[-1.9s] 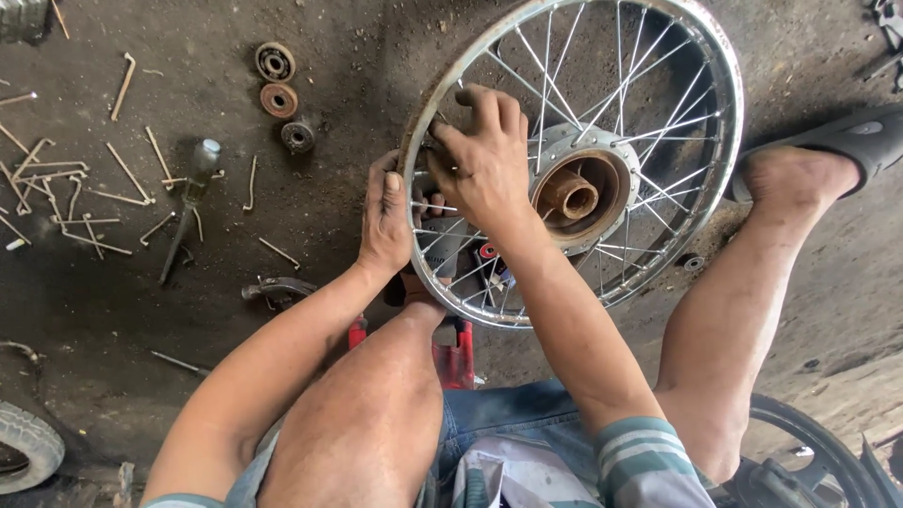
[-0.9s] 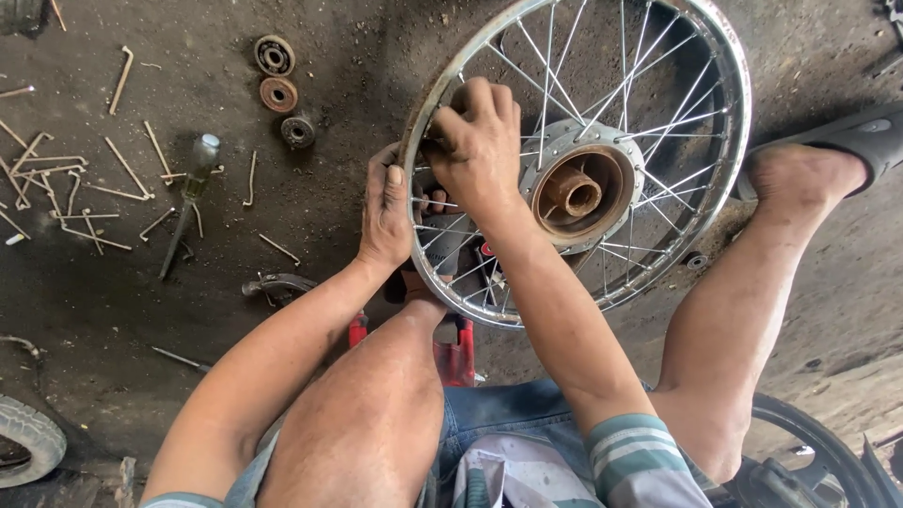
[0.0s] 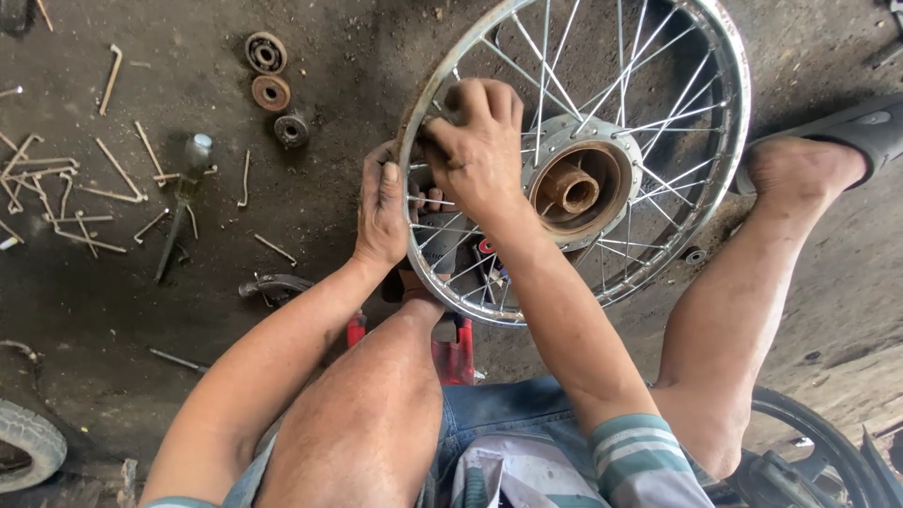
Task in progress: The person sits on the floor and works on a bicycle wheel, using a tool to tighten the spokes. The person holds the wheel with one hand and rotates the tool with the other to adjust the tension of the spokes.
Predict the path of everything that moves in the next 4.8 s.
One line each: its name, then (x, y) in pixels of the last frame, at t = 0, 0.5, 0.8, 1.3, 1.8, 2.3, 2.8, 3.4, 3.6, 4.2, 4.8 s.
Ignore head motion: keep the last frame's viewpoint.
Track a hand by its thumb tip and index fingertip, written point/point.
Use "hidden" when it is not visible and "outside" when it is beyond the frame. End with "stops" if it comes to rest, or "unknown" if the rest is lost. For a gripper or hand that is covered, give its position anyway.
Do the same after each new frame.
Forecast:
spoked metal wheel with rusty hub: (576, 162) (574, 163) (576, 164) (572, 163) (566, 150) (557, 150) stops
small metal spoke wrench: hidden hidden hidden (468, 153) (419, 170) (420, 174) (409, 168) (407, 163) (411, 171) (401, 166) (414, 171)
left hand: (390, 169)/(402, 146) (390, 171)/(401, 147) (391, 170)/(404, 147) (411, 113)/(421, 136) (359, 151)/(361, 148) (384, 167)/(381, 162) (370, 165)/(372, 147) (366, 167)/(376, 174) (367, 166)/(374, 175) (369, 163)/(378, 173) (375, 163)/(380, 172)
right hand: (421, 137)/(429, 130) (427, 137)/(435, 122) (430, 143)/(433, 130) (446, 149)/(460, 118) (401, 168)/(404, 160) (411, 185)/(410, 156) (403, 174)/(405, 164) (405, 171)/(409, 153) (405, 181)/(405, 163) stops

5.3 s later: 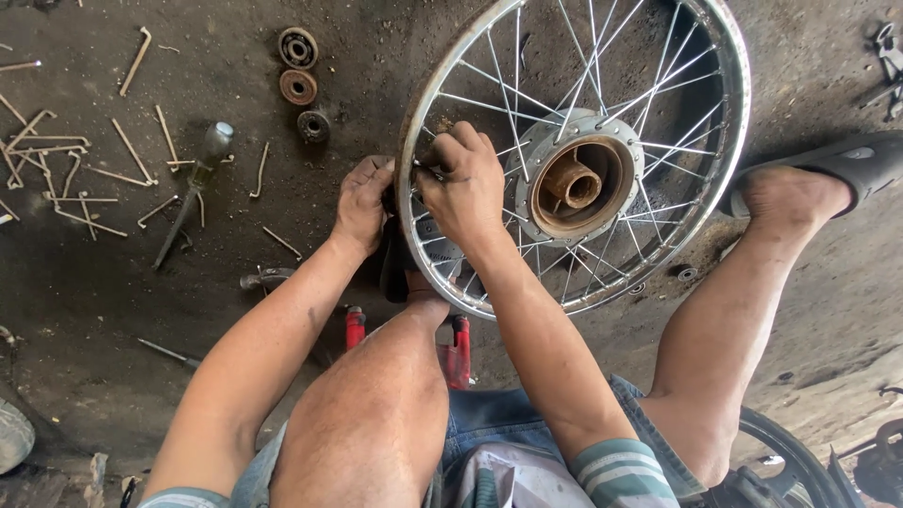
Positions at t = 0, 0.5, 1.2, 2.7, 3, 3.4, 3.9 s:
small metal spoke wrench: (430, 171) (438, 143) (439, 144) (440, 140) (434, 137) hidden hidden
left hand: (394, 161)/(397, 170) (409, 119)/(406, 117) (382, 116)/(390, 118) (389, 127)/(395, 137) (390, 129)/(396, 138) (395, 128)/(399, 102) (422, 104)/(421, 95)
right hand: (419, 179)/(432, 169) (422, 139)/(426, 132) (422, 148)/(430, 124) (421, 145)/(439, 127) (420, 144)/(438, 136) (452, 131)/(453, 116) (448, 108)/(447, 99)

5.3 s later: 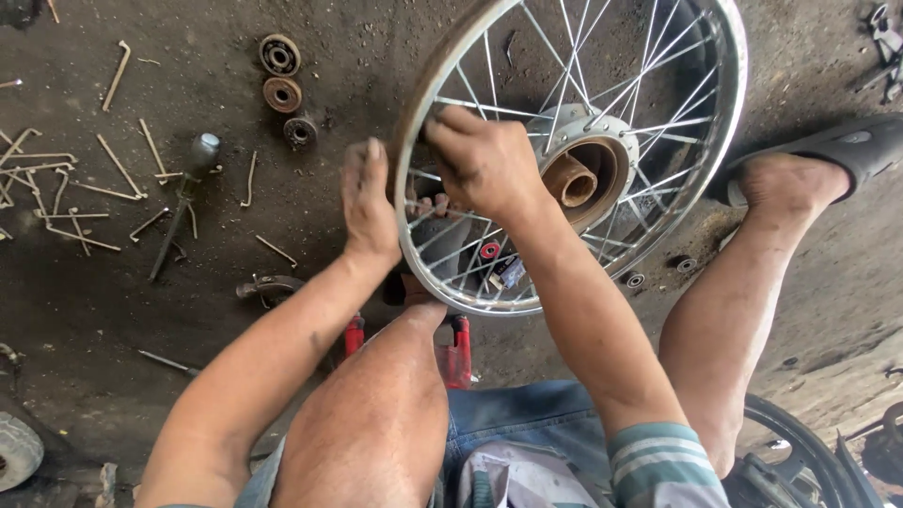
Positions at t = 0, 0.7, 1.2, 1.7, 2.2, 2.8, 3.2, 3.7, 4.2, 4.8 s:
left hand: (372, 145)/(391, 154) (397, 181)/(404, 166) (398, 173)/(397, 170) (396, 173)/(395, 168) (387, 180)/(393, 173) (392, 183)/(394, 175) (397, 176)/(398, 161) (381, 188)/(393, 176) (391, 183)/(398, 169) (393, 180)/(398, 173)
right hand: (428, 145)/(432, 150) (429, 170)/(434, 167) (419, 166)/(435, 156) (441, 185)/(444, 199) (420, 177)/(433, 181) (426, 181)/(439, 183) (420, 184)/(443, 183) (410, 190)/(429, 191) (423, 184)/(438, 184) (417, 190)/(436, 181)

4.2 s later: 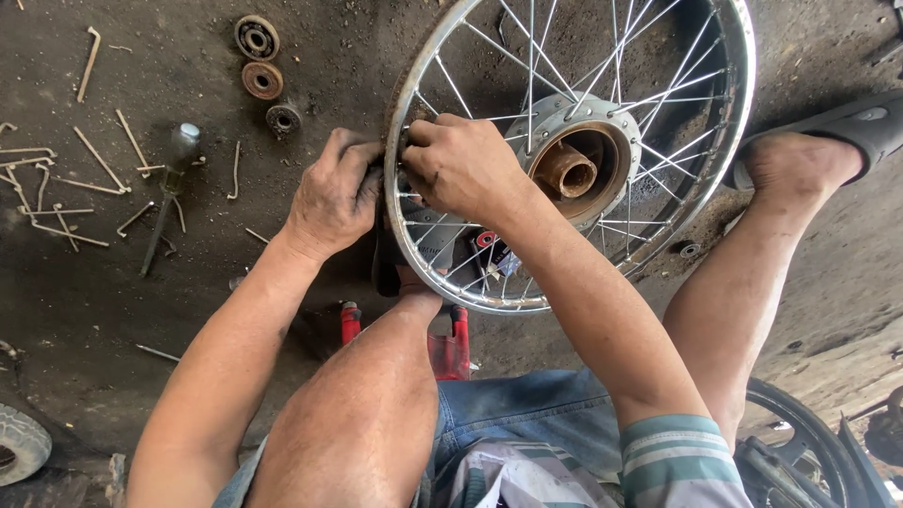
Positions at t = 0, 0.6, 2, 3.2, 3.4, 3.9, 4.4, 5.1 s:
left hand: (375, 169)/(381, 154) (378, 166)/(383, 158) (383, 160)/(383, 147) (380, 125)/(381, 117) (383, 130)/(380, 118) (370, 143)/(368, 117) (366, 131)/(370, 115) (348, 127)/(355, 93)
right hand: (410, 169)/(426, 169) (405, 175)/(424, 166) (393, 146)/(412, 162) (415, 139)/(406, 109) (410, 138)/(402, 111) (403, 125)/(405, 117) (409, 137)/(409, 130) (411, 128)/(407, 97)

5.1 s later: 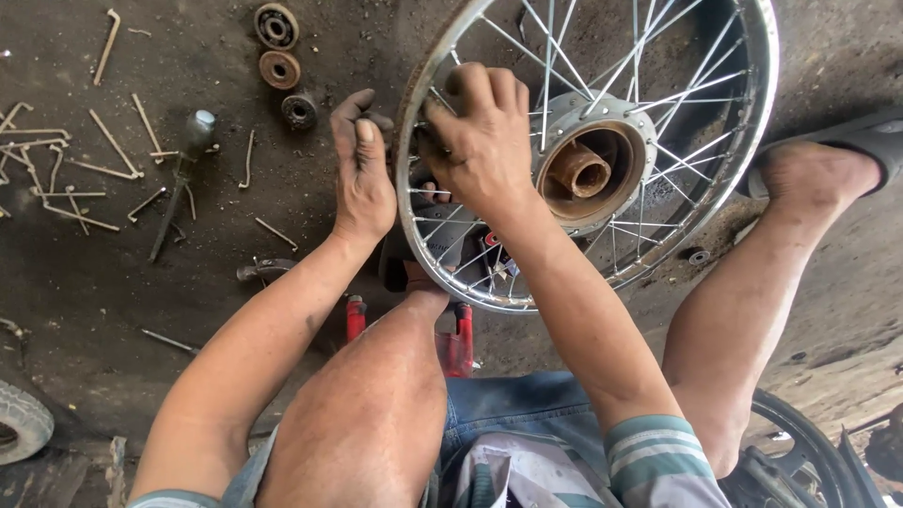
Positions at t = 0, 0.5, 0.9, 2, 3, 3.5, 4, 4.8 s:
left hand: (364, 130)/(369, 96) (362, 133)/(374, 102) (361, 126)/(378, 97) (403, 148)/(404, 151) (406, 158)/(404, 156) (398, 164)/(401, 149) (397, 162)/(397, 158) (395, 160)/(399, 158)
right hand: (424, 131)/(422, 101) (417, 141)/(416, 123) (427, 129)/(421, 120) (437, 172)/(433, 162) (423, 178)/(433, 168) (425, 173)/(439, 171) (422, 167)/(434, 167) (426, 179)/(433, 160)

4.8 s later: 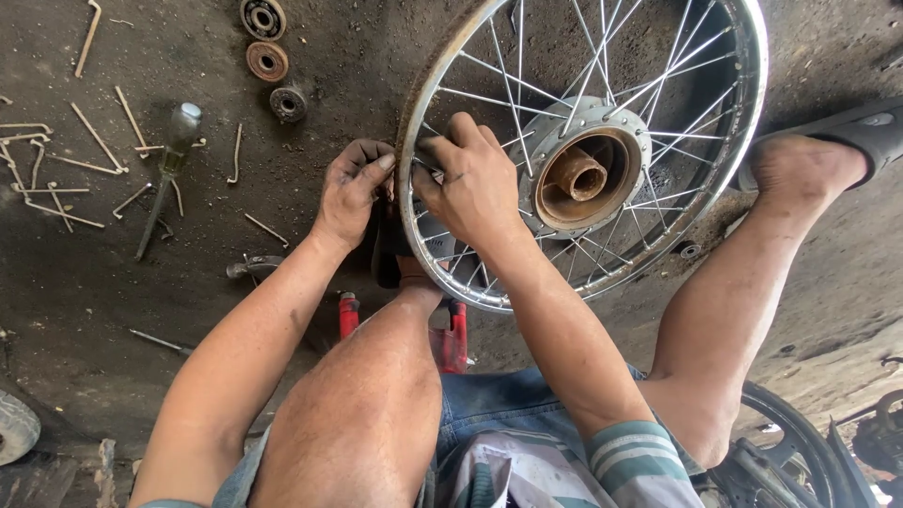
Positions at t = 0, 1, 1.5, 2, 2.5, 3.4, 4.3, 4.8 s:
small metal spoke wrench: (430, 169) (423, 165) (438, 174) (444, 174) (438, 139) (440, 141) (449, 123) (454, 112)
left hand: (391, 157)/(394, 155) (392, 156)/(395, 158) (393, 159)/(396, 158) (389, 150)/(393, 149) (401, 120)/(405, 106) (378, 103)/(415, 121) (420, 106)/(430, 92) (424, 95)/(415, 102)
right hand: (422, 177)/(429, 159) (419, 167)/(430, 169) (422, 185)/(429, 148) (428, 182)/(442, 154) (429, 138)/(436, 132) (425, 145)/(440, 125) (451, 105)/(459, 108) (453, 116)/(464, 101)

